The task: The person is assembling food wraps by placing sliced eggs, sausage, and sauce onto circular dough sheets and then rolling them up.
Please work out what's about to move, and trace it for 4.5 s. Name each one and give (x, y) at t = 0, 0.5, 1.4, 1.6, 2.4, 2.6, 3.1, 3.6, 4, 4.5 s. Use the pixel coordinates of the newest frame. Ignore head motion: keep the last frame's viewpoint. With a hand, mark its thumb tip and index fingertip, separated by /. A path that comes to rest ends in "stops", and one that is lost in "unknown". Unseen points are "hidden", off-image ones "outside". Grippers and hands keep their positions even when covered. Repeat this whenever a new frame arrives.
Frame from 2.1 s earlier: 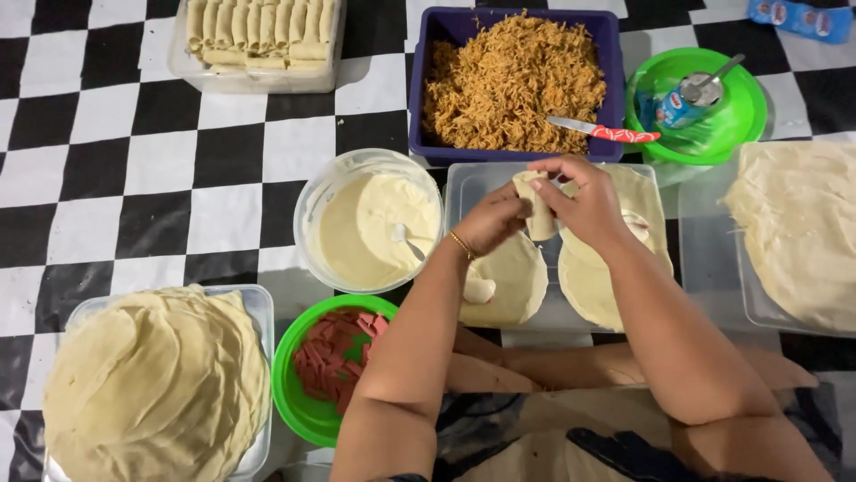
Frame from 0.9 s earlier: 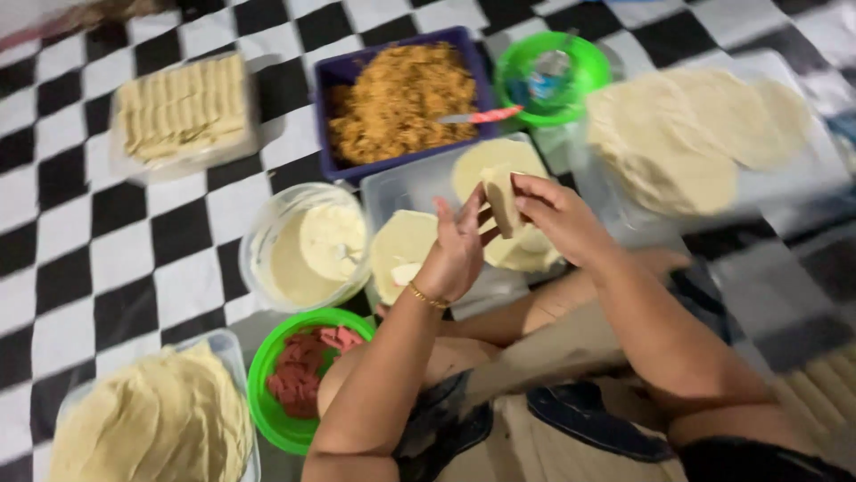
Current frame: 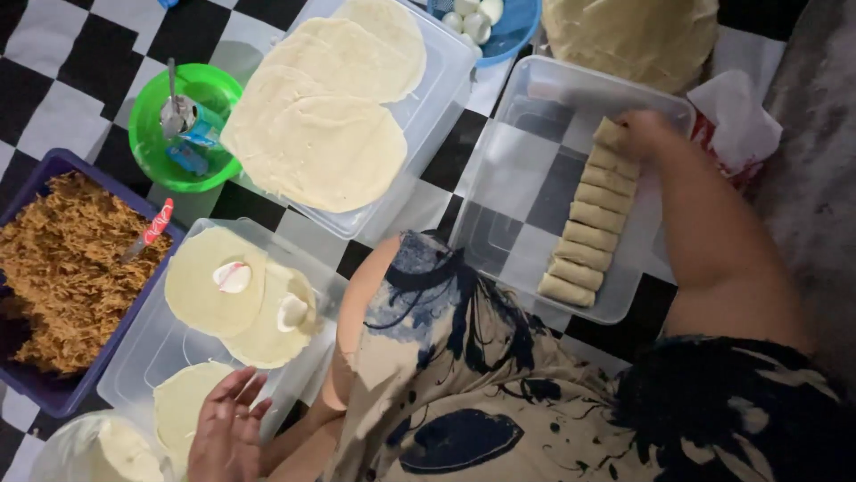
filled dough wrap: (187, 407) (187, 407) (191, 409) (182, 416) (168, 420) (170, 428) (171, 418) (171, 418) (169, 416) (176, 400)
left hand: (229, 400)/(235, 379) (162, 444)/(172, 415) (249, 431)/(233, 428) (235, 430)/(232, 427) (219, 436)/(215, 433) (205, 435)/(204, 435) (226, 414)/(220, 412) (244, 409)/(220, 394) (217, 415)/(215, 406) (200, 389)/(200, 385)
right hand: (617, 144)/(613, 131) (623, 147)/(617, 136) (263, 419)/(251, 419) (245, 418)/(238, 414) (209, 440)/(201, 441) (229, 399)/(207, 398) (229, 390)/(222, 391) (225, 417)/(202, 413) (218, 415)/(214, 401) (204, 381)/(202, 374)

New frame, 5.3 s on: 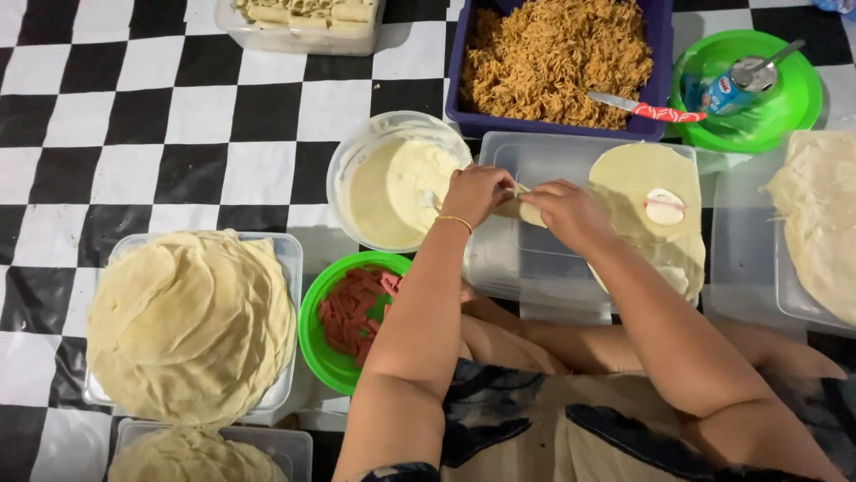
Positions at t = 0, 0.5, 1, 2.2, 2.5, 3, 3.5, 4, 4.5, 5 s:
filled dough wrap: (523, 206) (524, 210) (523, 207) (533, 196) (543, 183) (556, 210) (547, 213) (554, 225) (550, 221) (564, 206)
left hand: (512, 193)/(509, 189) (506, 195)/(495, 182) (504, 198)/(503, 192) (518, 193)/(510, 179) (531, 200)/(536, 157) (561, 215)/(569, 189) (522, 194)/(558, 188) (541, 203)/(562, 201) (531, 193)/(567, 192) (512, 197)/(568, 181)
right hand: (542, 206)/(526, 198) (533, 180)/(508, 170) (552, 186)/(530, 175) (547, 207)/(543, 187) (545, 192)/(544, 168) (554, 261)/(568, 179) (556, 219)/(563, 208) (568, 214)/(571, 207) (552, 276)/(565, 189) (576, 234)/(583, 185)

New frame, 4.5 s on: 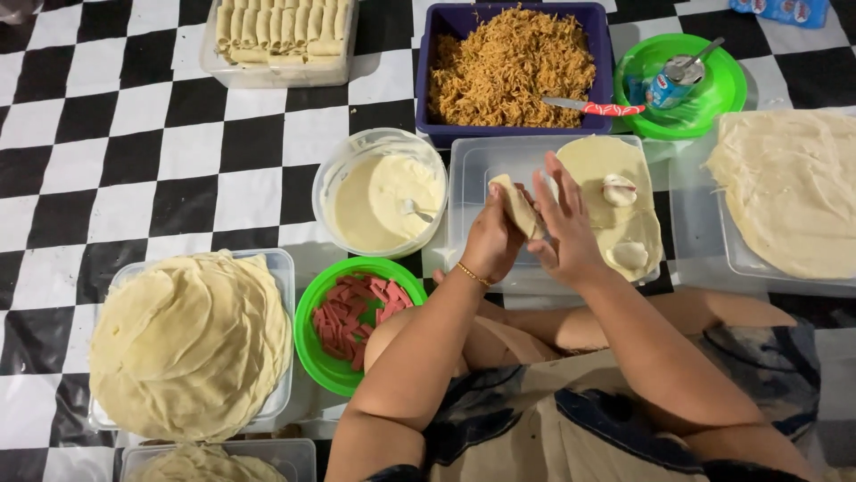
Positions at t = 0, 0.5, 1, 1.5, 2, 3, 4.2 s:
filled dough wrap: (516, 206) (530, 196) (728, 259) (824, 436) (722, 427) hidden hidden
filled dough wrap: (603, 177) (603, 177) (603, 177) (603, 177) (603, 177) (581, 173) (584, 168)
left hand: (497, 183)/(531, 182) (480, 189)/(531, 173) (457, 195)/(461, 185) (472, 207)/(468, 199) (465, 213)/(462, 203) (578, 233)/(571, 224) (548, 200)/(548, 193)
right hand: (521, 252)/(524, 175) (546, 221)/(546, 176) (728, 265)/(713, 250) (820, 436)/(812, 428) (728, 433)/(724, 424) (610, 185)/(587, 181) (589, 201)/(584, 191)

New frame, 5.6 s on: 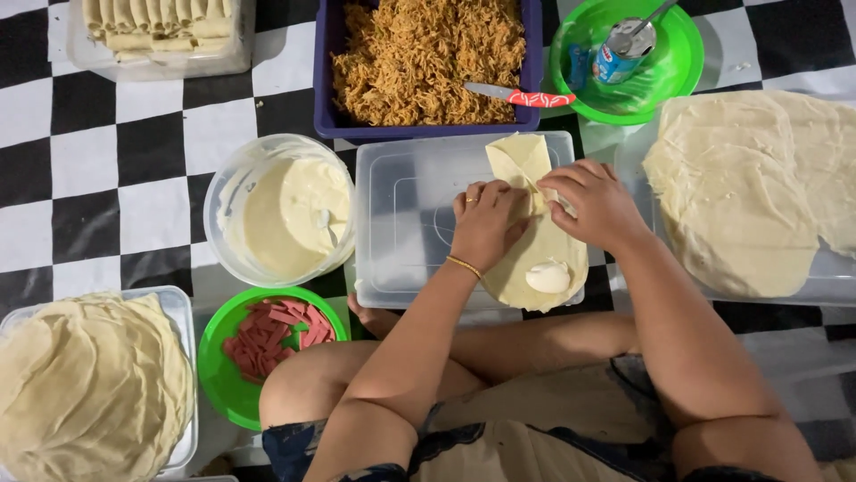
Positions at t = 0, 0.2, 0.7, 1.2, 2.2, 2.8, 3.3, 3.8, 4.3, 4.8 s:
filled dough wrap: (523, 174) (523, 171) (524, 170) (524, 174) (520, 150) (525, 160) (529, 137) (548, 212) (607, 289) (773, 433)
left hand: (525, 226)/(521, 194) (531, 229)/(526, 189) (535, 232)/(529, 189) (520, 200)/(509, 187) (502, 168)/(502, 147) (506, 171)/(497, 143) (530, 162)/(525, 129) (537, 190)/(567, 188) (618, 282)/(656, 257) (624, 370)/(627, 337)
right hand: (551, 200)/(546, 187) (551, 168)/(559, 162) (551, 170)/(552, 159) (547, 196)/(548, 182) (535, 161)/(521, 138) (545, 168)/(538, 147) (542, 138)/(540, 107) (566, 321)/(597, 202) (617, 325)/(639, 274) (770, 450)/(775, 422)

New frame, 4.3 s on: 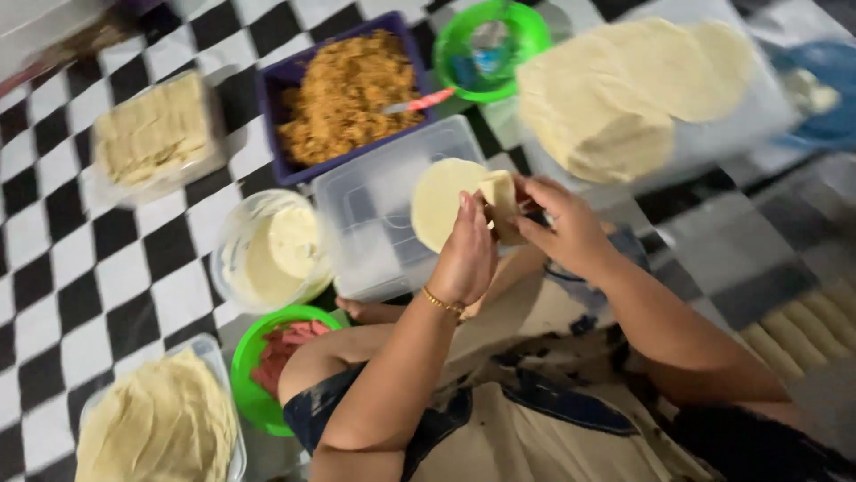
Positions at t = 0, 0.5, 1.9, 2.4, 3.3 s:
filled dough wrap: (502, 206) (736, 295) hidden hidden hidden
left hand: (467, 182)/(510, 164) (522, 254)/(529, 236) (470, 250)/(462, 244) (455, 235)/(447, 236) (441, 239)/(443, 240)
right hand: (512, 227)/(513, 184) (724, 306)/(726, 285) (507, 225)/(510, 219) (496, 203)/(499, 203) (526, 203)/(510, 192)

